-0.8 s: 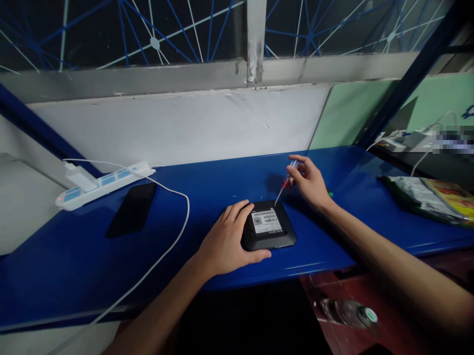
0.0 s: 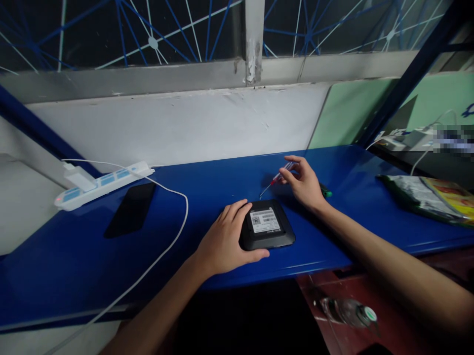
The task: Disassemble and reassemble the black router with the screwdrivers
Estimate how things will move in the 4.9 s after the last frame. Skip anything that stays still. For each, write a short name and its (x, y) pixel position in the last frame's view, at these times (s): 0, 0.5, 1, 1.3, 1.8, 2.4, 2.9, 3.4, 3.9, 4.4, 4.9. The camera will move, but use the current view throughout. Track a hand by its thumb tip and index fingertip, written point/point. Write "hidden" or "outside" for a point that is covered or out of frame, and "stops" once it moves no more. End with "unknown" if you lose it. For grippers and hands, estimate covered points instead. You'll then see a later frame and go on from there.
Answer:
black router with white label: (267, 225) (261, 220) (259, 218) (259, 218) (259, 218) (264, 227) (263, 227) (263, 223) (263, 220) stops
screwdriver with clear and red handle: (276, 178) (287, 174) (277, 193) (276, 195) (280, 186) (254, 185) (254, 184) (268, 176) (262, 195) stops
left hand: (266, 255)/(255, 206) (258, 245)/(248, 202) (255, 240)/(248, 202) (255, 240)/(248, 202) (256, 240)/(249, 202) (260, 256)/(252, 214) (257, 253)/(251, 215) (258, 249)/(249, 211) (259, 242)/(245, 205) stops
right hand: (280, 170)/(284, 159) (291, 161)/(293, 149) (276, 175)/(273, 168) (273, 178)/(271, 169) (282, 171)/(283, 160) (263, 182)/(271, 176) (261, 183)/(269, 176) (277, 166)/(283, 161) (269, 177)/(271, 171) (269, 181)/(269, 173) (268, 182)/(269, 173)

